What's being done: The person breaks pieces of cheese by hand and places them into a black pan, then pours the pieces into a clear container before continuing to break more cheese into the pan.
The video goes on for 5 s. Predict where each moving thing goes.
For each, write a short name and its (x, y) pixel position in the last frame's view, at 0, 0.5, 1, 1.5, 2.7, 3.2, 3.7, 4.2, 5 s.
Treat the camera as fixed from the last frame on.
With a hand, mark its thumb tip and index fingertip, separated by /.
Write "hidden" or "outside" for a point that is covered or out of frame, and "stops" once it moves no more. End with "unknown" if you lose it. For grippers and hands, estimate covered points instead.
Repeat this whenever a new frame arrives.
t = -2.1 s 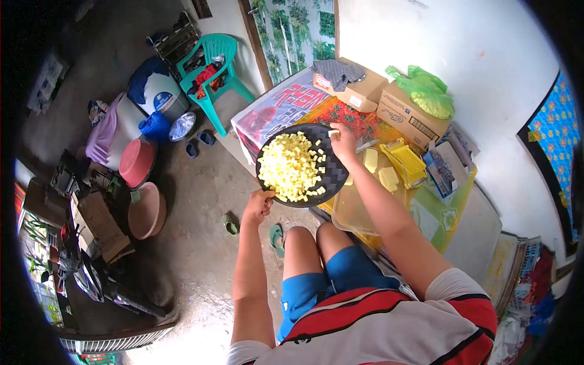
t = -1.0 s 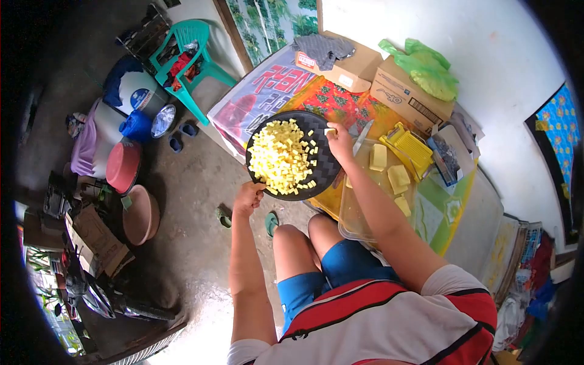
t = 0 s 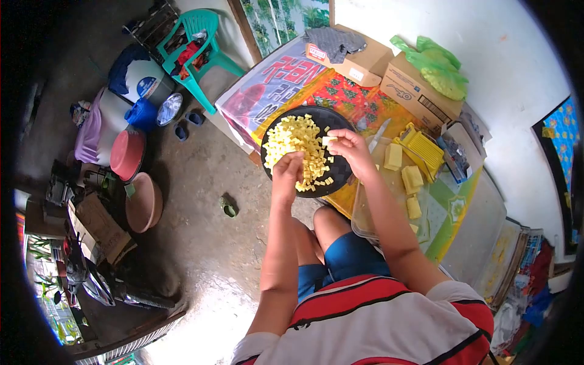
small yellow cheese piece: (328, 141) (331, 148) (335, 156) (332, 156) (336, 153) (333, 159) hidden hidden hidden
flat yellow cheese slab: (373, 179) (373, 179) (373, 179) (373, 179) (373, 179) (373, 179) (379, 184) (380, 183) (387, 192)
left hand: (300, 155)/(302, 157) (324, 150)/(325, 152) (323, 159)/(323, 164) (324, 156)/(326, 159) (321, 158)/(324, 157) (316, 158)/(318, 160) (308, 167)/(315, 165) (325, 182)/(332, 180) (362, 194)/(363, 190)
right hand: (331, 144)/(330, 135) (335, 150)/(332, 142) (338, 158)/(336, 149) (337, 157)/(333, 148) (340, 154)/(338, 148) (338, 162)/(338, 155) (366, 170)/(369, 155) (366, 188)/(376, 160) (379, 198)/(381, 162)

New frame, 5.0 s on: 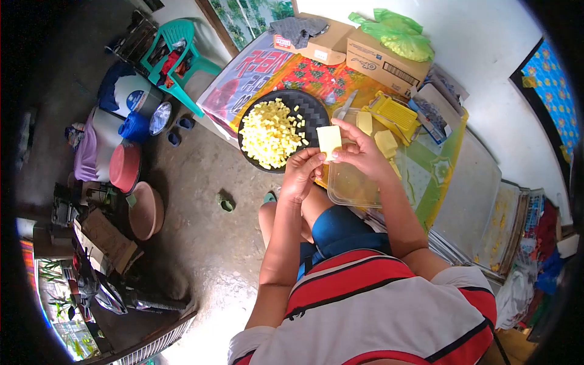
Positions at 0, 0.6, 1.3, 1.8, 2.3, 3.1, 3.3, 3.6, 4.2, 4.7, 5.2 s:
flat yellow cheese slab: (329, 141) (342, 135) (357, 157) stops
narrow yellow cheese strip: (386, 188) (386, 188) (382, 190) (370, 179) (360, 158) (319, 138) (316, 138) (311, 138) (300, 139) (301, 140) (312, 136)
left hand: (321, 155)/(323, 152) (304, 139)/(319, 140) (310, 149)/(325, 149) (329, 159)/(336, 158) (351, 158)/(351, 148) (306, 144)/(307, 144) (300, 143)/(296, 141) (295, 143)/(292, 140) (298, 143)/(299, 140) (296, 143)/(298, 143) (292, 141)/(294, 142)
right hand: (335, 155)/(334, 122) (347, 148)/(348, 115) (385, 185)/(383, 180) (371, 168)/(366, 165) (359, 154)/(353, 151) (323, 138)/(320, 136) (311, 134)/(311, 133) (306, 129)/(307, 129) (308, 143)/(304, 134) (307, 142)/(304, 135) (316, 139)/(315, 131)

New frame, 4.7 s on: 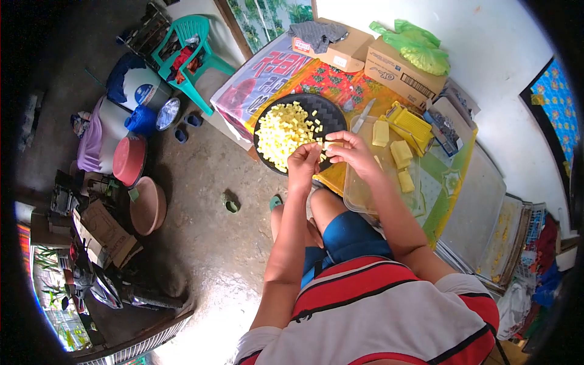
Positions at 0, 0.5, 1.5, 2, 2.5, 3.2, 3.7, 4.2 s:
left hand: (318, 147)/(320, 147) (312, 145)/(313, 147) (315, 146)/(316, 148) (322, 147)/(323, 150) (309, 147)/(309, 150) (318, 144)/(320, 146) (309, 148)/(306, 152) (320, 144)/(323, 146)

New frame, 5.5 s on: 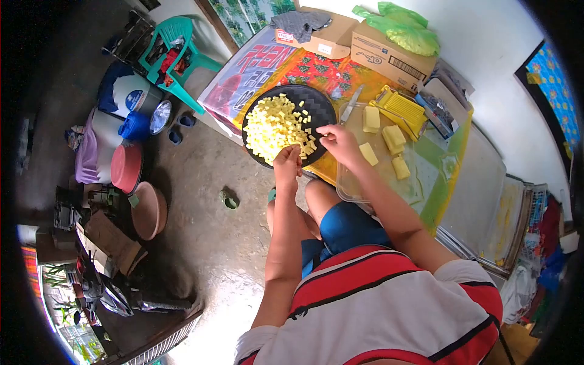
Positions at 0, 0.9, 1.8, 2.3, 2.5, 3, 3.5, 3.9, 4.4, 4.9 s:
flat yellow cheese slab: (369, 154) (359, 152) (362, 145) (365, 146) (364, 147) (363, 153) (364, 152) (364, 147) (367, 147) (359, 142)
left hand: (298, 147)/(300, 147) (357, 158)/(357, 163) (362, 161)/(360, 167) (356, 154)/(358, 159) (358, 153)/(359, 155) (357, 156)/(358, 156) (357, 154)/(358, 157) (362, 164)/(360, 163) (356, 157)/(359, 162) (348, 146)/(353, 150)
right hand: (323, 139)/(319, 131) (358, 164)/(362, 135) (369, 149)/(365, 130) (372, 148)/(368, 126) (372, 151)/(368, 127) (374, 151)/(368, 130) (375, 150)/(369, 132) (374, 156)/(370, 127) (374, 160)/(372, 126) (382, 149)/(381, 120)

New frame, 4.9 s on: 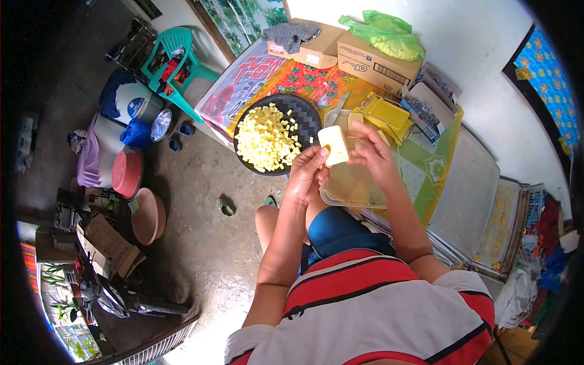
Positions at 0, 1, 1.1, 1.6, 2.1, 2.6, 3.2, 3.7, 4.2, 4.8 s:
flat yellow cheese slab: (333, 145) (337, 149) (336, 148) (346, 144) (352, 146) (348, 151) (350, 152) (352, 153) (347, 162) (341, 159)
left hand: (322, 149)/(328, 152) (323, 156)/(329, 163) (324, 149)/(329, 160) (335, 143)/(340, 151) (336, 143)/(344, 151) (331, 156)/(332, 165) (346, 183)/(334, 179) (335, 161)/(340, 169) (341, 162)/(341, 161) (339, 166)/(340, 159)
right hand: (356, 150)/(355, 123) (347, 163)/(346, 127) (346, 161)/(347, 127) (356, 152)/(353, 130) (359, 153)/(357, 137) (354, 157)/(353, 145) (370, 163)/(367, 152) (359, 155)/(356, 139) (352, 158)/(348, 140) (348, 161)/(342, 151)

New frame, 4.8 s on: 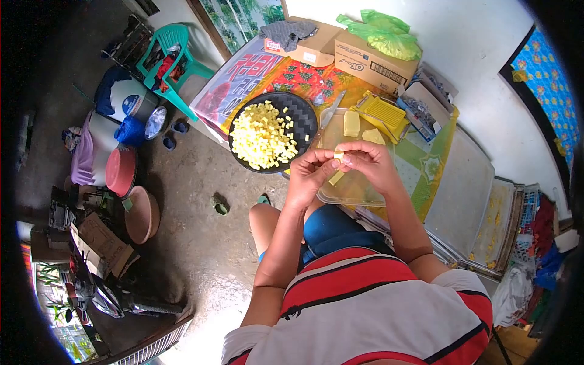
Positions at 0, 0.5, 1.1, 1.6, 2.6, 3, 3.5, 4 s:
flat yellow cheese slab: (339, 156) (343, 153) (335, 152) (339, 155) (326, 150) (296, 136) (289, 133) (288, 140)
left hand: (336, 163)/(337, 155) (325, 158)/(330, 153) (331, 157)/(334, 150) (328, 153)/(331, 163) (315, 151)/(322, 161) (279, 150)/(288, 151) (269, 151)/(277, 152) (283, 145)/(287, 142)
right hand: (346, 158)/(339, 148) (352, 151)/(342, 142) (341, 153)/(342, 146) (339, 159)/(338, 147) (329, 151)/(325, 142) (298, 137)/(296, 131) (295, 132)/(288, 127) (295, 140)/(290, 131)

